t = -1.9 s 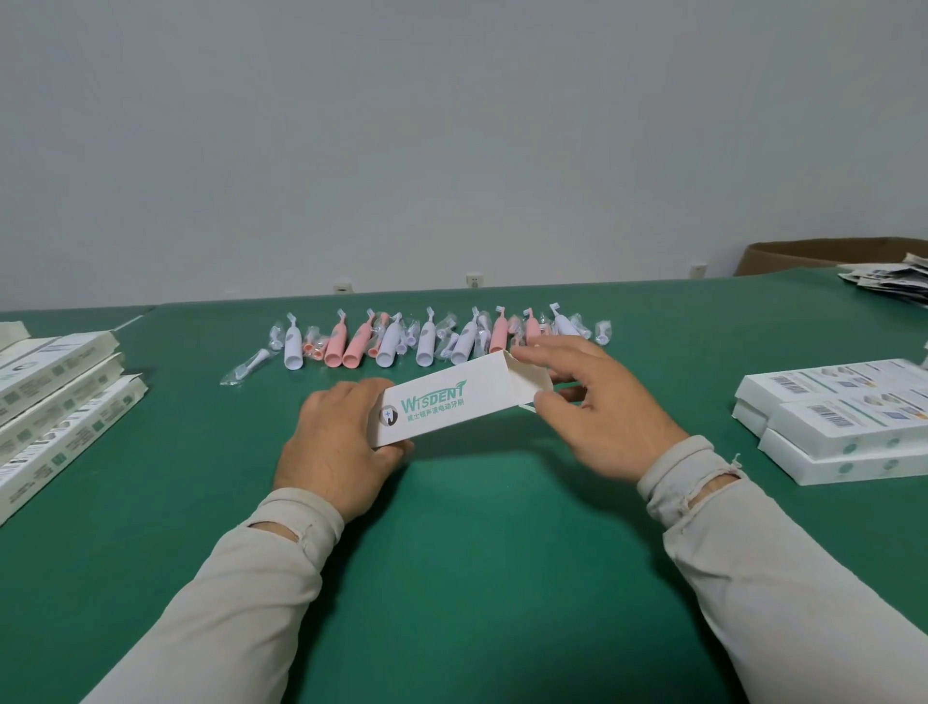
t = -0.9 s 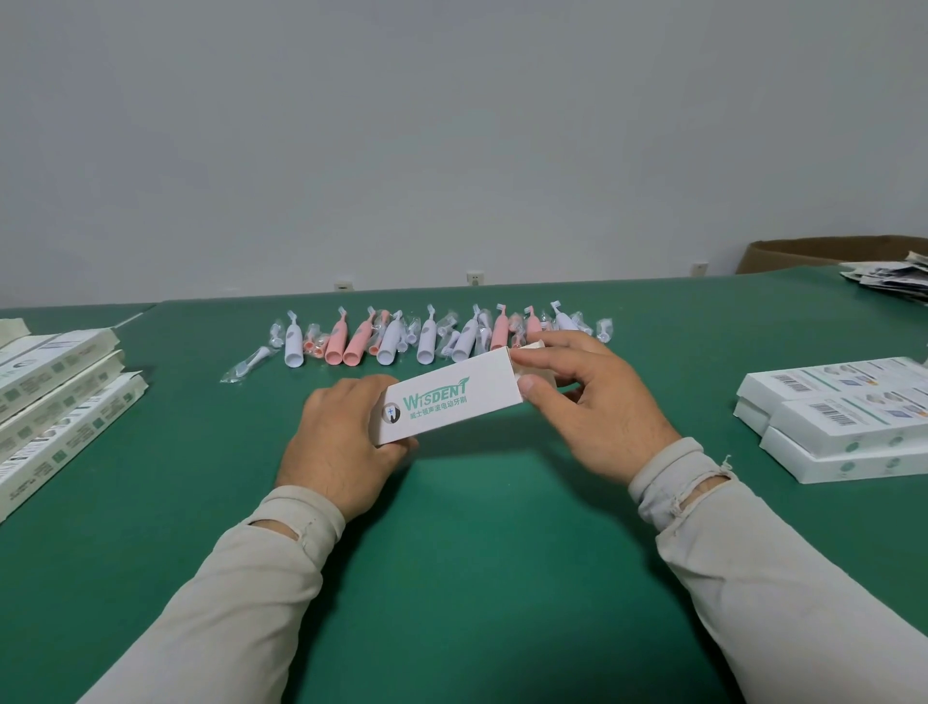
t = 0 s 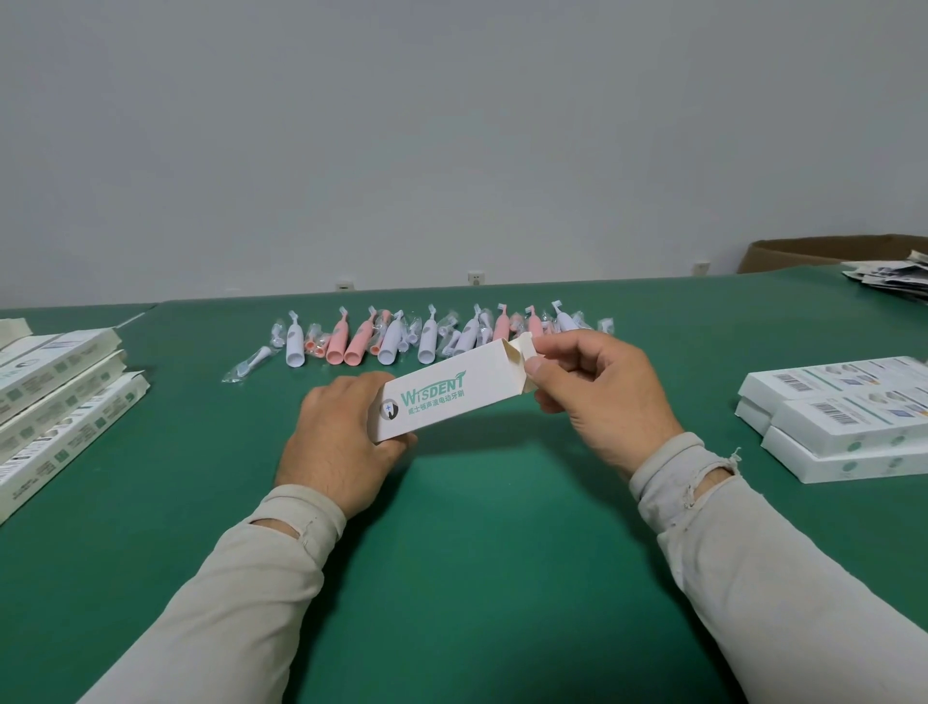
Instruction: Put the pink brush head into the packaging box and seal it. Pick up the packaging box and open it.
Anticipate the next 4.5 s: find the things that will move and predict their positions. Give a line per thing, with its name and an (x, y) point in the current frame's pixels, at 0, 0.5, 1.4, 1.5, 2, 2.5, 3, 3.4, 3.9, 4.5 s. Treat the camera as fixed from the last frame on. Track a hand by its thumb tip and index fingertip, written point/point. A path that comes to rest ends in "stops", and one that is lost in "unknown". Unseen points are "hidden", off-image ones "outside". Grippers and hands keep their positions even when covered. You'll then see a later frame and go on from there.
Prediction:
white Wisdent toothbrush box: (447, 389) (448, 390) (448, 389) (460, 380) (482, 380) (540, 382) (805, 365) (819, 366) (798, 366) (798, 366)
left hand: (407, 427)/(394, 379) (409, 428)/(397, 378) (414, 428)/(397, 373) (430, 428)/(398, 365) (454, 411)/(436, 389) (471, 408)/(465, 380) (482, 434)/(489, 434) (482, 433)/(491, 428) (404, 391)/(407, 395) (298, 390)/(297, 377)
right hand: (528, 362)/(530, 347) (521, 372)/(526, 361) (517, 372)/(515, 354) (500, 377)/(508, 367) (542, 373)/(567, 332) (520, 408)/(510, 383) (767, 382)/(792, 363) (776, 377)/(804, 372) (451, 424)/(469, 418) (422, 455)/(424, 460)

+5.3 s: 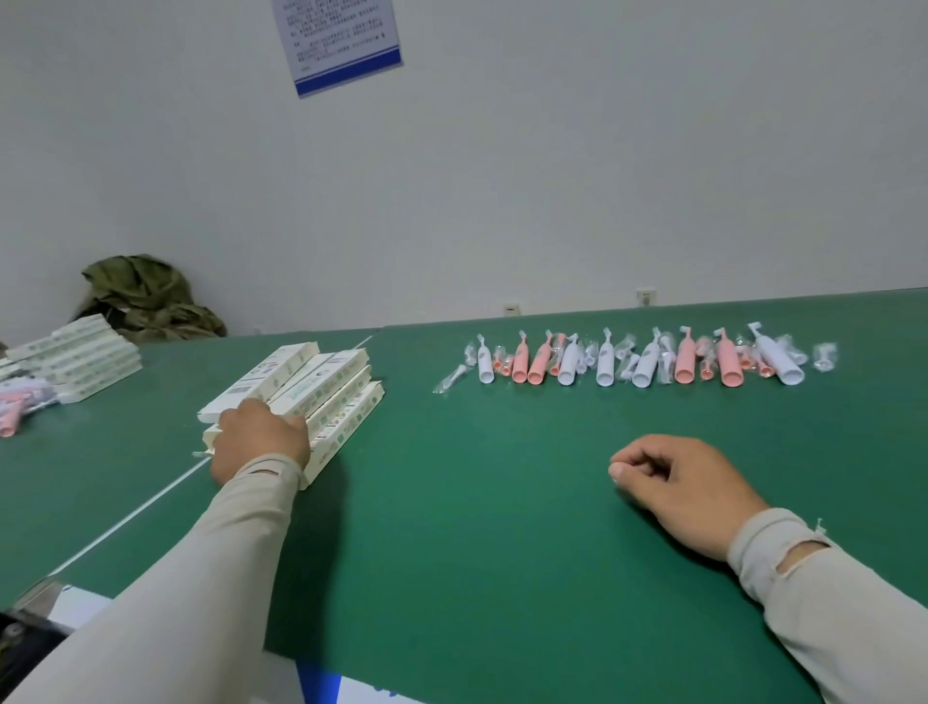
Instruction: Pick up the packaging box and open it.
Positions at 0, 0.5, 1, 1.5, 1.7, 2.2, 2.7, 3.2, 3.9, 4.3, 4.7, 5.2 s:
white Wisdent toothbrush box: (313, 385) (576, 352) (610, 379) (514, 400) (514, 404) (513, 396) (516, 405) (516, 406) (525, 399) (517, 407) (532, 412) (535, 409)
left hand: (287, 415)/(265, 418) (536, 387)/(533, 405) (599, 373)/(632, 382) (523, 363)/(554, 381) (521, 364)/(549, 372) (524, 362)/(558, 358) (512, 367)/(552, 371) (511, 373)/(571, 395) (525, 367)/(557, 351) (512, 366)/(560, 377) (526, 368)/(586, 391) (532, 365)/(567, 358)
right hand: (611, 470)/(614, 479) (628, 399)/(612, 416) (656, 402)/(635, 413) (589, 464)/(609, 441) (598, 469)/(611, 455) (584, 468)/(615, 457) (583, 469)/(606, 416) (585, 473)/(601, 419) (600, 443)/(616, 441) (595, 461)/(599, 437) (608, 451)/(602, 425) (607, 453)/(597, 438)

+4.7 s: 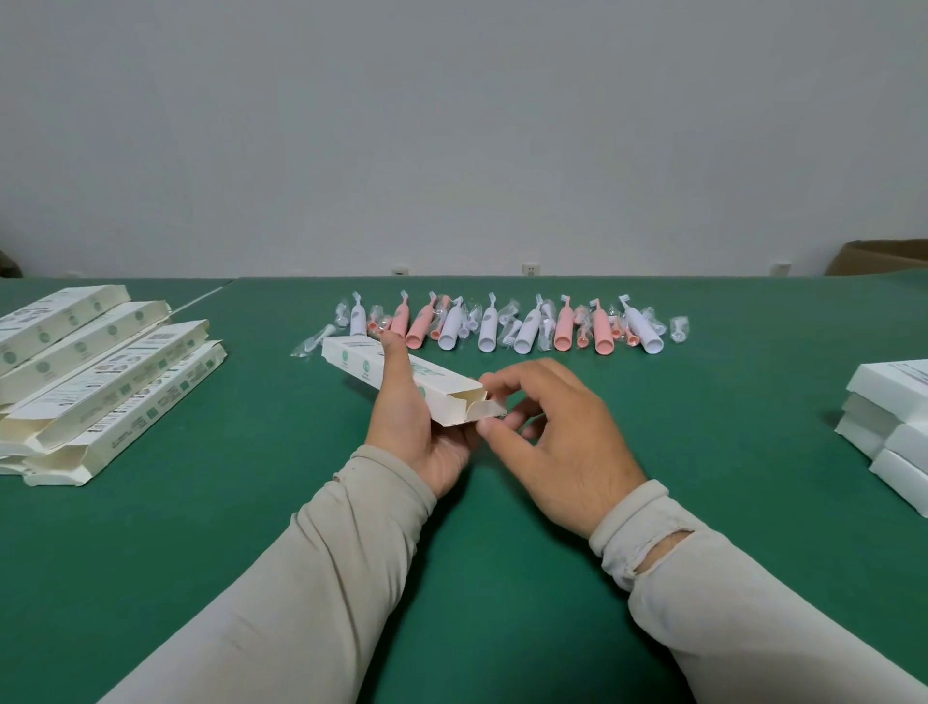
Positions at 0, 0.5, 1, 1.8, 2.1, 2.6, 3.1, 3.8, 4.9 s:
white Wisdent toothbrush box: (406, 379) (409, 376) (418, 373) (538, 371) (520, 375) (505, 377) (501, 381) (503, 345) (484, 343)
white electric toothbrush: (641, 327) (641, 327) (641, 327) (641, 327) (641, 327) (641, 327) (641, 327) (640, 325) (577, 423)
left hand: (398, 326)/(466, 356) (405, 323)/(447, 318) (421, 316)/(452, 311) (477, 421)/(459, 374) (517, 417)/(467, 366) (501, 413)/(458, 384) (499, 416)/(460, 375) (495, 376)/(442, 343) (479, 385)/(424, 350)
right hand: (485, 422)/(480, 393) (484, 425)/(474, 408) (486, 418)/(478, 413) (639, 314)/(598, 334) (602, 368)/(575, 361) (585, 361)/(571, 334) (580, 393)/(554, 335) (646, 305)/(639, 290) (583, 428)/(615, 451)

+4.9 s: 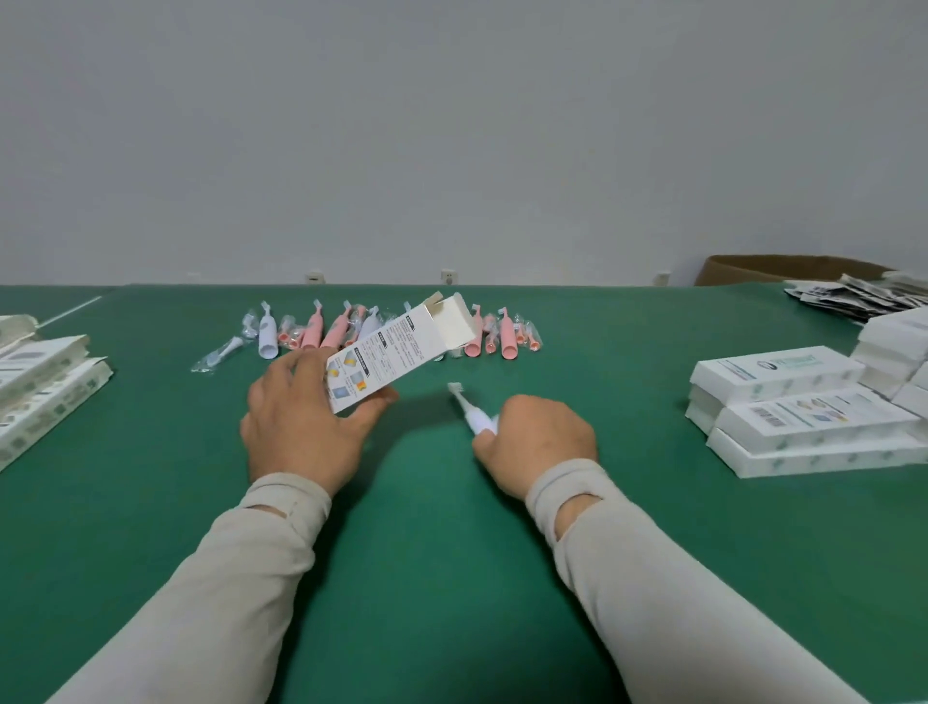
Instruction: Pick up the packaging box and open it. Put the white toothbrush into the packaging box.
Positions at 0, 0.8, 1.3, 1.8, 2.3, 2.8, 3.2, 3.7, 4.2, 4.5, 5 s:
white Wisdent toothbrush box: (394, 353) (410, 393) (415, 395) (404, 390) (415, 399) (419, 405) (418, 417) (423, 420) (423, 416) (427, 418) (409, 389)
white electric toothbrush: (481, 422) (584, 349) (564, 354) (519, 376) (485, 399) (487, 408) (485, 429) (493, 432) hidden hidden hidden
left hand: (390, 393)/(337, 361) (383, 425)/(356, 382) (391, 433)/(368, 383) (384, 426)/(358, 381) (387, 434)/(366, 387) (397, 445)/(378, 394) (385, 449)/(374, 396) (397, 454)/(389, 399) (388, 445)/(383, 391) (397, 448)/(389, 394) (370, 425)/(354, 377)
right hand: (486, 426)/(513, 445) (567, 347)/(556, 370) (533, 354)/(544, 353) (549, 357)/(557, 358) (497, 401)/(493, 382) (493, 405)/(482, 396) (486, 423)/(479, 431) (493, 429)/(488, 432) (492, 422)/(487, 434) (494, 426)/(478, 435) (506, 413)/(520, 432)

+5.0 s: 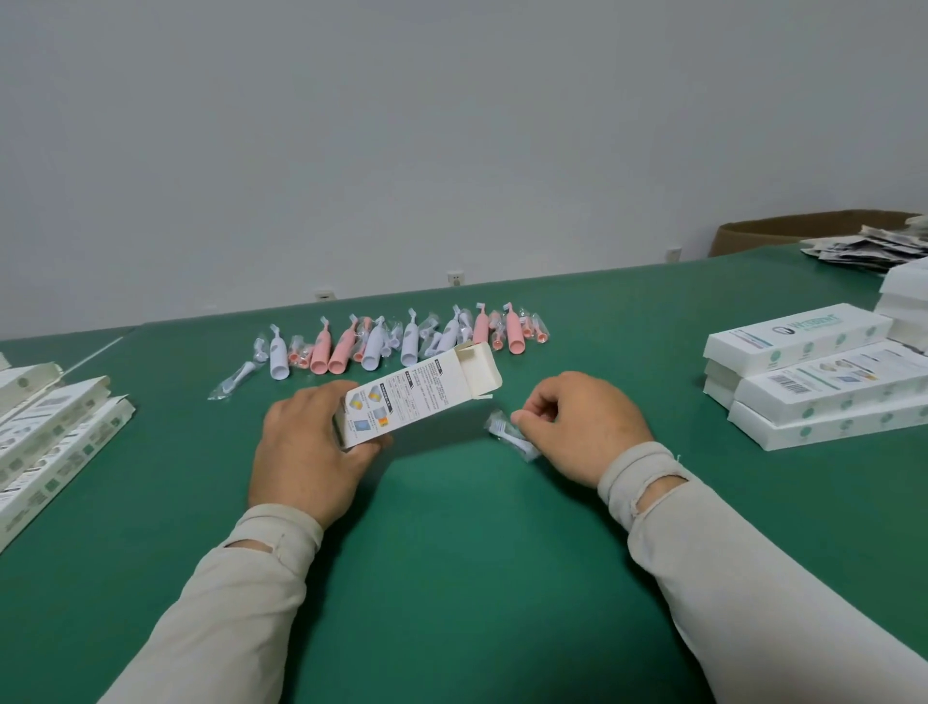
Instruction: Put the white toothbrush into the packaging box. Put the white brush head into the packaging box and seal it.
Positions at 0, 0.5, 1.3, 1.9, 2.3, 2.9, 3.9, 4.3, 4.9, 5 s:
white Wisdent toothbrush box: (415, 395) (411, 388) (440, 413) (438, 425) (425, 405) (438, 410) (442, 410) (434, 412) stops
white brush head in clear wrapper: (512, 434) (504, 412) (507, 381) hidden hidden hidden hidden hidden hidden hidden
white brush head in clear wrapper: (544, 437) (544, 437) (544, 437) (538, 432) (534, 430) (540, 358) hidden hidden hidden hidden
left hand: (380, 435)/(359, 388) (378, 428)/(356, 387) (403, 449)/(393, 399) (410, 457)/(398, 404) (392, 440)/(375, 396) (405, 448)/(387, 400) (409, 449)/(393, 400) (410, 448)/(397, 401) (407, 444)/(392, 395) (407, 444)/(392, 394)
right hand: (514, 409)/(529, 426) (514, 414)/(518, 412) (515, 365)/(530, 376) (506, 411)/(491, 412) (530, 430)/(537, 428) (541, 343)/(553, 330) (525, 424)/(500, 343) (501, 396)/(486, 380) (493, 382)/(506, 355) (489, 388)/(507, 376)

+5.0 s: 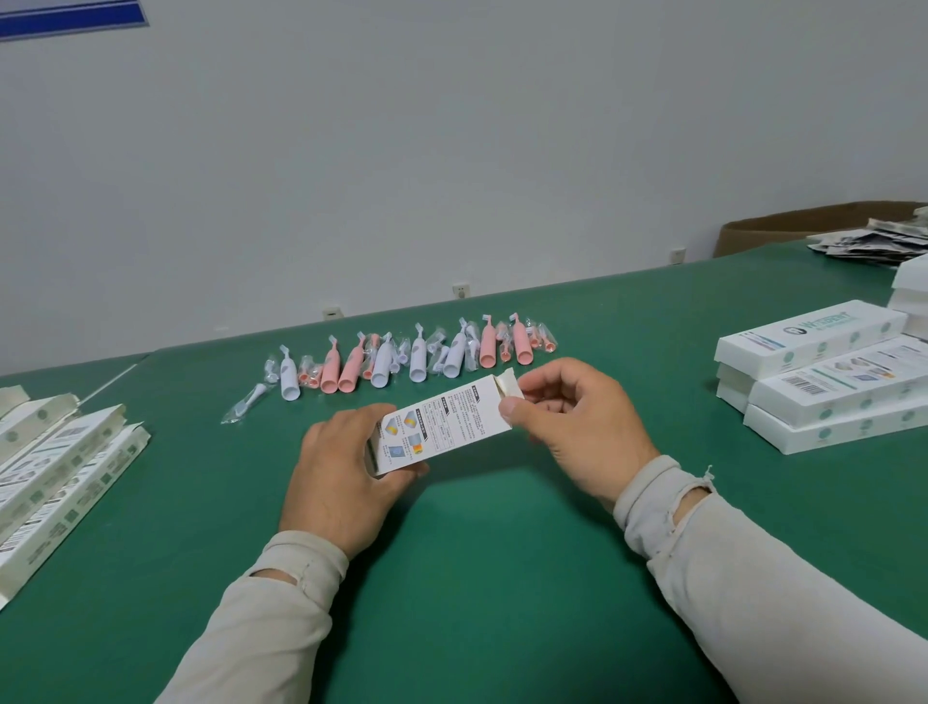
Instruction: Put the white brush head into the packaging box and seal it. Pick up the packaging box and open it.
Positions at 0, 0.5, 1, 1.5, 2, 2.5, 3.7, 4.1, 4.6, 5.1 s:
white Wisdent toothbrush box: (442, 424) (446, 424) (473, 422) (534, 417) (871, 347) (866, 352) hidden hidden (760, 353) (760, 353)
white Wisdent toothbrush box: (55, 456) (55, 456) hidden hidden hidden hidden outside outside (474, 352) (361, 416)
left hand: (420, 461)/(402, 411) (418, 463)/(402, 411) (427, 474)/(418, 414) (452, 446)/(453, 415) (464, 456)/(465, 457) (459, 453)/(463, 459) outside outside (446, 430)/(438, 429) (346, 373)/(400, 377)
right hand: (499, 403)/(516, 390) (504, 402)/(509, 408) (554, 378)/(553, 379) (512, 441)/(490, 430) (850, 387)/(860, 366) (796, 386)/(835, 362) (378, 483)/(380, 493) (378, 478)/(380, 490) (470, 381)/(450, 378) (405, 422)/(381, 436)

